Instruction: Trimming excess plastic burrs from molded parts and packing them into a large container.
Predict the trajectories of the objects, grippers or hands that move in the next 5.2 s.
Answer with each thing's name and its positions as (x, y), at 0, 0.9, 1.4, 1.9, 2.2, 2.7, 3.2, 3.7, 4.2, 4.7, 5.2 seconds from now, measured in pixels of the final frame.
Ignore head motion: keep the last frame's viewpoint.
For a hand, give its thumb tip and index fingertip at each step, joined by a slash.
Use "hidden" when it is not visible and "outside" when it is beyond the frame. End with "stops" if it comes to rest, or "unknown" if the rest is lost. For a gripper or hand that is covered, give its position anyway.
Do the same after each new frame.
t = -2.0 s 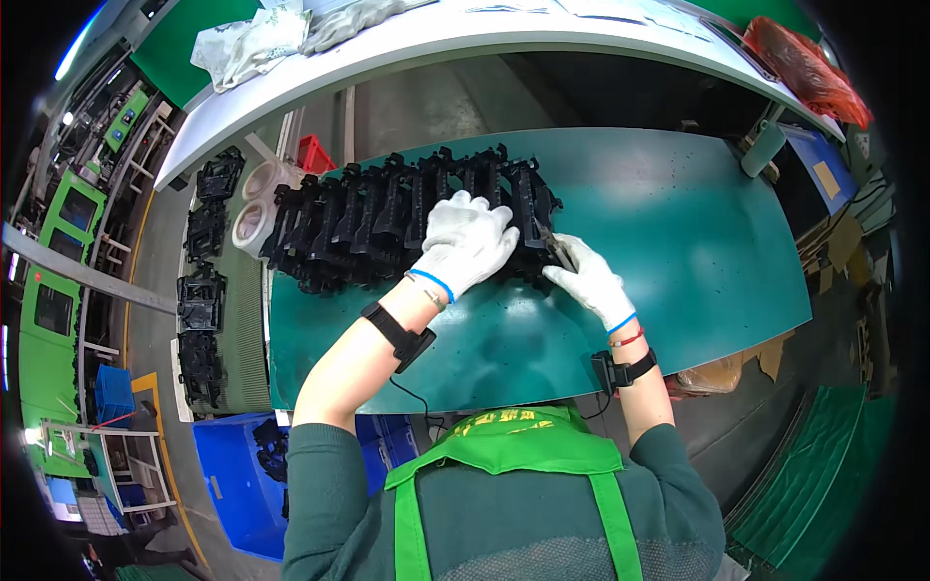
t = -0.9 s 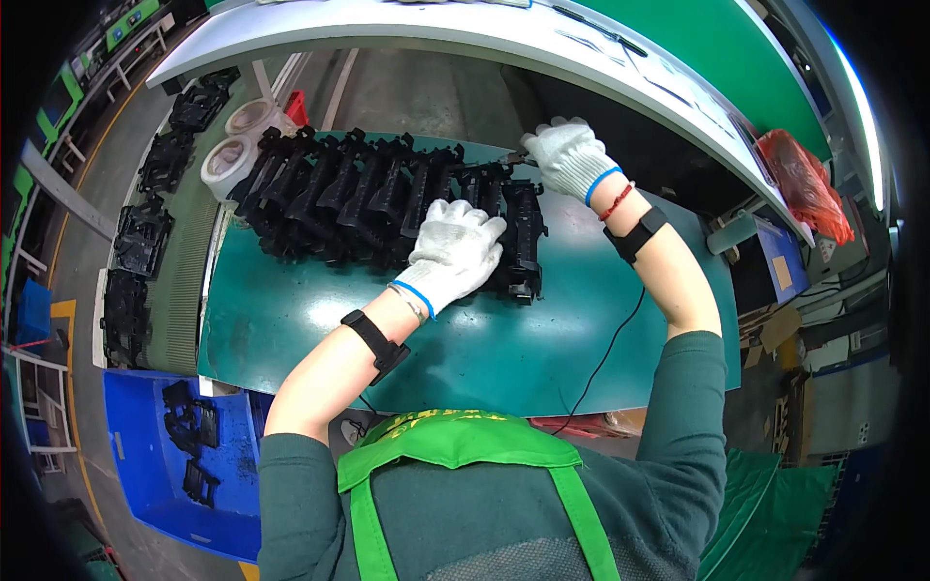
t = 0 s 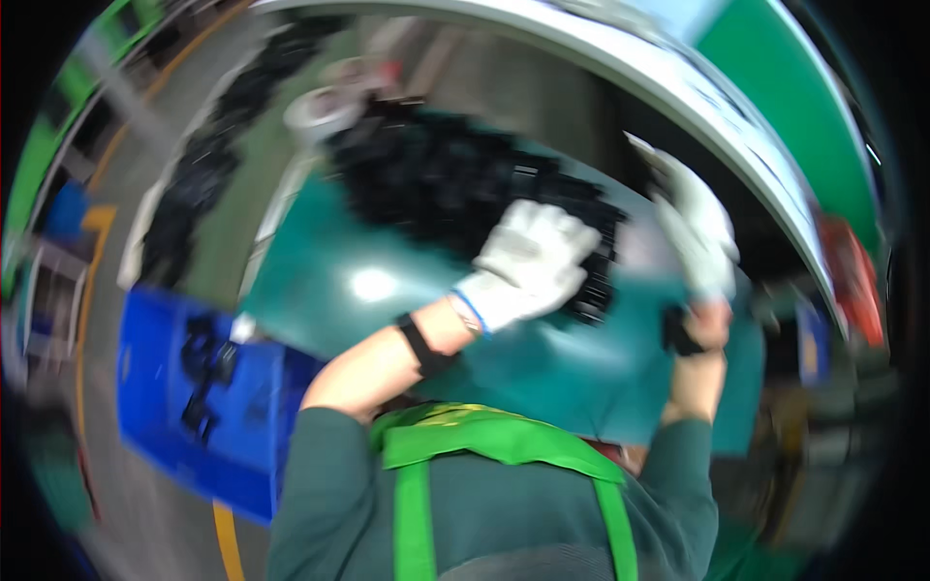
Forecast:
metal cutting pliers: (650, 163) (431, 364) (400, 388) (417, 323) (522, 356) (501, 347) (481, 338) (462, 329) (487, 305) (474, 286) (500, 367)
black molded plastic frame: (167, 250) (169, 251) (113, 212) (305, 290) (453, 365) (580, 406) (621, 412) stops
black molded plastic frame: hidden (197, 206) (167, 214) (253, 261) (351, 293) (393, 307) (414, 306) (421, 307) (390, 301) (416, 291) (428, 323)
left hand: (568, 270)/(577, 236) (201, 272)/(193, 270) (130, 223)/(131, 228) (250, 290)/(271, 297) (330, 328)/(349, 322) (363, 312)/(372, 293) (381, 299)/(378, 284) (384, 297)/(380, 284) (386, 300)/(405, 281) (420, 324)/(422, 290) (463, 364)/(470, 313)
right hand: (660, 190)/(657, 158) (430, 381)/(428, 342) (402, 400)/(399, 366) (401, 349)/(413, 307) (494, 376)/(500, 352) (606, 415)/(607, 402) (566, 393)/(583, 366) (477, 346)/(482, 324) (478, 331)/(499, 313) (476, 314)/(494, 296) (486, 366)/(482, 373)

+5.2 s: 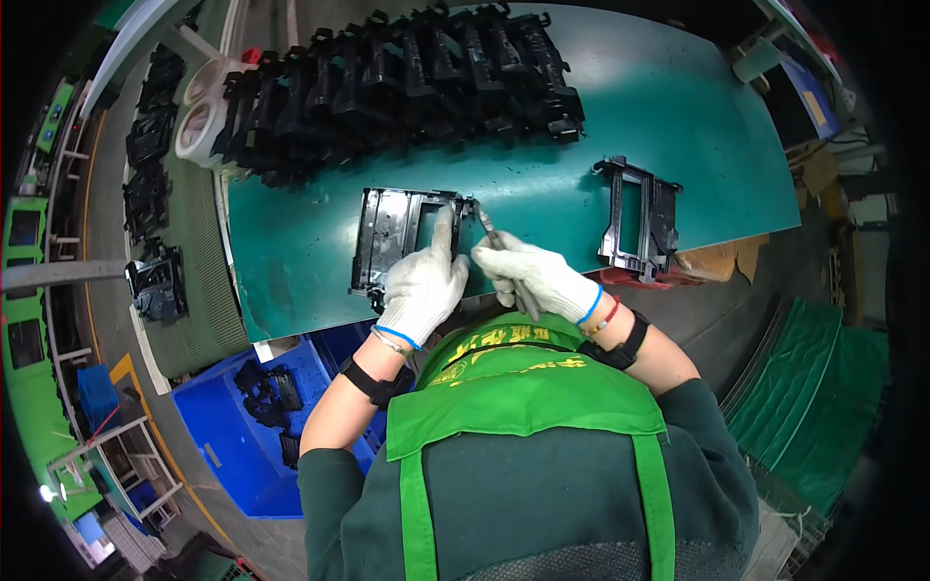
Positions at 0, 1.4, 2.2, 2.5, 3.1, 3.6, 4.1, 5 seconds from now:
metal cutting pliers: (496, 241) (703, 225) (615, 115) (605, 117) (632, 82) (583, 28) (611, 29) (666, 36)
black molded plastic frame: (639, 218) (697, 178) (602, 80) (595, 81) (603, 92) stops
black molded plastic frame: (410, 244) (615, 156) (558, 63) (565, 64) (577, 84) (574, 79) (568, 74) (568, 82)
left hand: (461, 260)/(437, 210) (640, 168)/(625, 112) (581, 90)/(565, 77) (598, 101)/(592, 74) (590, 111)/(598, 89) (590, 113)/(596, 91) (591, 115)/(595, 94) (599, 118)/(606, 93)
right hand: (479, 248)/(483, 257) (680, 234)/(692, 201) (597, 133)/(605, 101) (594, 136)/(598, 101) (636, 105)/(637, 71) (613, 43)/(605, 29) (613, 37)/(612, 32) (652, 49)/(647, 19)

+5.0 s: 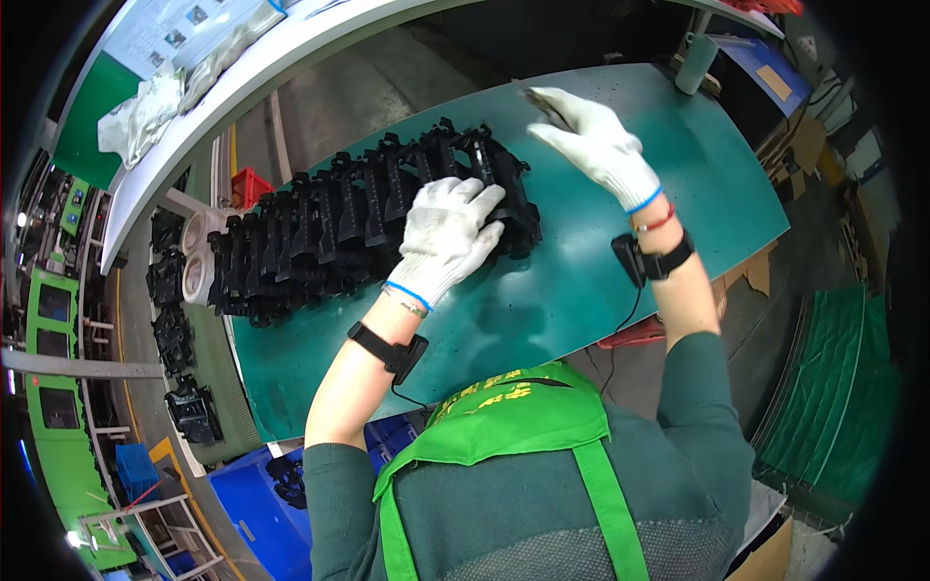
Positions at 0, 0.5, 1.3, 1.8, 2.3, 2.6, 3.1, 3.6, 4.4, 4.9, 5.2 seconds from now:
metal cutting pliers: (543, 105) (602, 242) (405, 414) (399, 435) (397, 421) (409, 383) (473, 335) (460, 351) (456, 347) (443, 332) (439, 335)
black molded plastic frame: (192, 413) (192, 413) (193, 430) (176, 434) (200, 440) (284, 433) (358, 387) (294, 385) (269, 393) stops
black molded plastic frame: hidden hidden (185, 409) (201, 414) (219, 420) (327, 390) (397, 369) (385, 362) (389, 379) (389, 393) (390, 396)
left hand: (498, 227)/(499, 198) (358, 341)/(346, 308) (226, 421)/(213, 418) (200, 412)/(193, 406) (220, 416)/(206, 404) (319, 384)/(313, 373) (355, 339)/(361, 337) (284, 336)/(283, 336) (355, 361)/(354, 337) (367, 373)/(384, 344) (365, 378)/(378, 349)
right hand: (531, 130)/(521, 95) (596, 233)/(588, 219) (397, 423)/(401, 417) (389, 436)/(391, 427) (384, 425)/(388, 413) (395, 396)/(393, 378) (460, 339)/(451, 327) (447, 370)/(441, 347) (470, 371)/(455, 339) (466, 342)/(440, 314) (471, 336)/(444, 317)

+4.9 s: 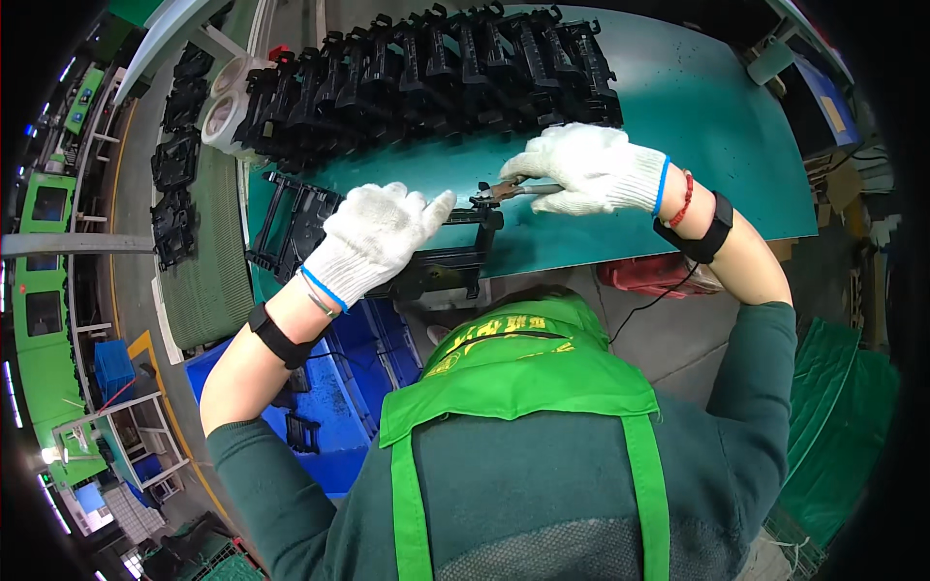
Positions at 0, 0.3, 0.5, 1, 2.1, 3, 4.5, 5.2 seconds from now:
metal cutting pliers: (516, 190) (511, 193) (547, 148) (483, 191) (473, 271) (731, 251) (525, 213) (436, 241)
black molded plastic frame: (295, 228) (295, 228) (295, 228) (295, 228) (295, 228) (579, 197) (608, 91) (608, 91)
black molded plastic frame: (436, 250) (436, 253) (418, 232) (372, 207) (480, 219) (699, 203) (640, 92) (640, 92)
left hand: (416, 221)/(444, 191) (412, 226)/(436, 196) (382, 236)/(382, 217) (340, 236)/(352, 235) (424, 252)/(423, 235) (556, 188)/(553, 125) (438, 182)/(415, 139) (200, 283)/(199, 297)
right hand: (542, 205)/(515, 173) (547, 200)/(520, 176) (536, 178)/(516, 143) (492, 209)/(484, 167) (504, 276)/(478, 260) (690, 260)/(701, 241) (533, 235)/(520, 206) (441, 261)/(434, 228)

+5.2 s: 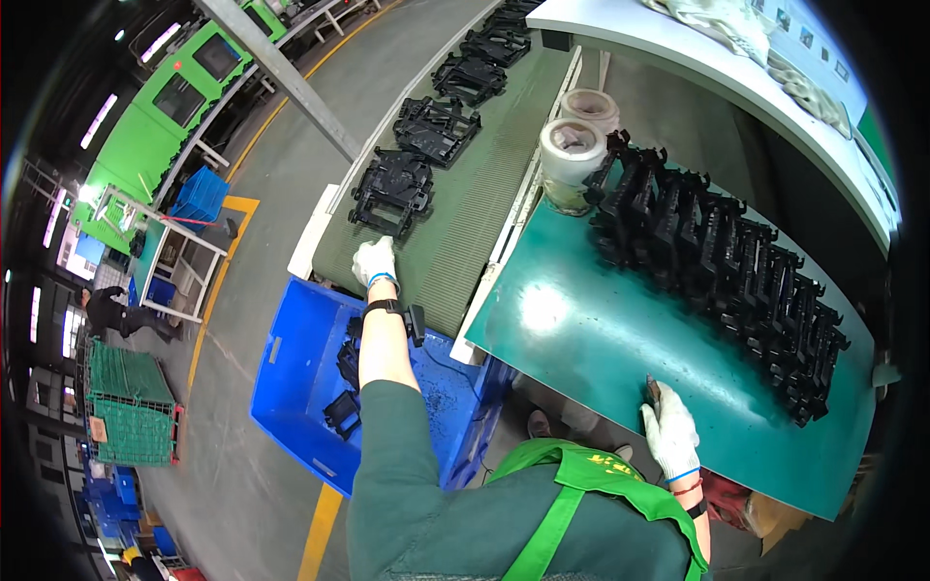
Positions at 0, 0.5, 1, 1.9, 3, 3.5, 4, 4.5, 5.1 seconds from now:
metal cutting pliers: (652, 394) (642, 395) (643, 398) (688, 405) (716, 405) (732, 368) (739, 417) (723, 417) (687, 429)
black molded plastic frame: (392, 196) (393, 204) (345, 190) (544, 261) (682, 397) (694, 377) (697, 391) (689, 391) (718, 397)
black molded plastic frame: hidden (403, 170) (402, 184) (564, 324) stops
left hand: (390, 236)/(373, 245) (396, 222)/(377, 229) (363, 190)/(378, 186) (515, 292)/(515, 268) (649, 389)/(648, 379) (678, 394)/(672, 378) (690, 420)/(689, 383) (687, 425)/(703, 384) (667, 387)/(665, 357)
right hand: (646, 411)/(657, 383) (640, 413)/(653, 380) (639, 414)/(651, 382) (674, 424)/(682, 395) (707, 430)/(719, 415) (720, 384)/(741, 366) (720, 425)/(724, 422) (712, 415)/(699, 416) (683, 437)/(690, 408)

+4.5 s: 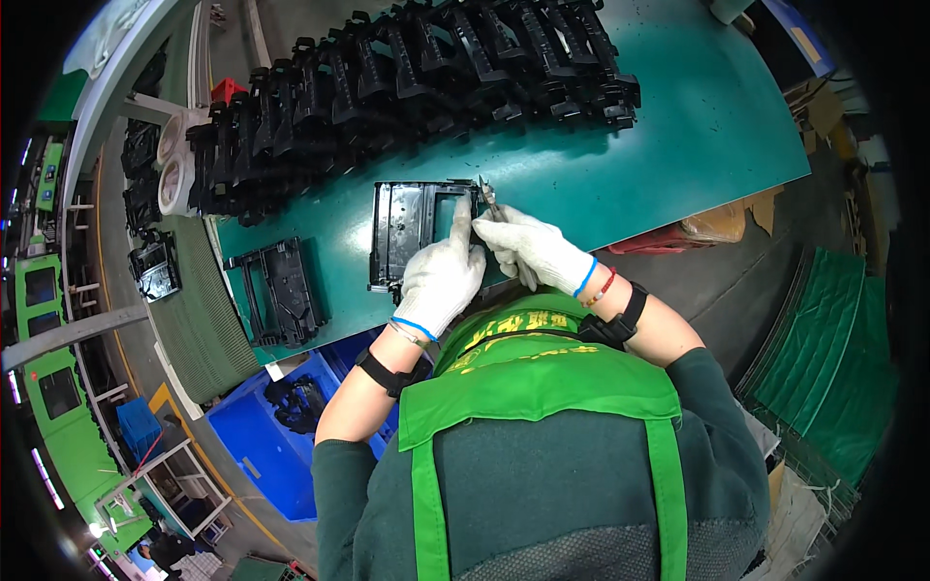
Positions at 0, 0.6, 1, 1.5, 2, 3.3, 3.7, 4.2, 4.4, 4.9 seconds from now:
metal cutting pliers: (496, 215) (446, 274) (479, 263) (763, 248) (700, 127) (465, 190) stops
black molded plastic frame: (421, 235) (426, 226) (437, 227) (729, 192) (671, 91) (657, 81) (657, 81) (639, 89) (636, 87) (626, 82)
black molded plastic frame: (276, 292) (276, 292) (289, 291) (659, 186) (630, 71) stops
left hand: (478, 251)/(458, 200) (386, 262)/(369, 234) (270, 307)/(246, 273) (638, 189)/(647, 138) (637, 46)/(631, 38) (522, 75)/(459, 26) (544, 52)/(469, 10) (548, 56)/(474, 41) (542, 62)/(472, 43) (536, 69)/(464, 48)
right hand: (479, 226)/(480, 233) (462, 278)/(429, 254) (491, 272)/(465, 251) (709, 259)/(721, 239) (669, 141)/(676, 119) (498, 208)/(501, 182) (648, 33)/(670, 51) (606, 41)/(624, 53) (606, 41)/(622, 53) (598, 43)/(616, 49)

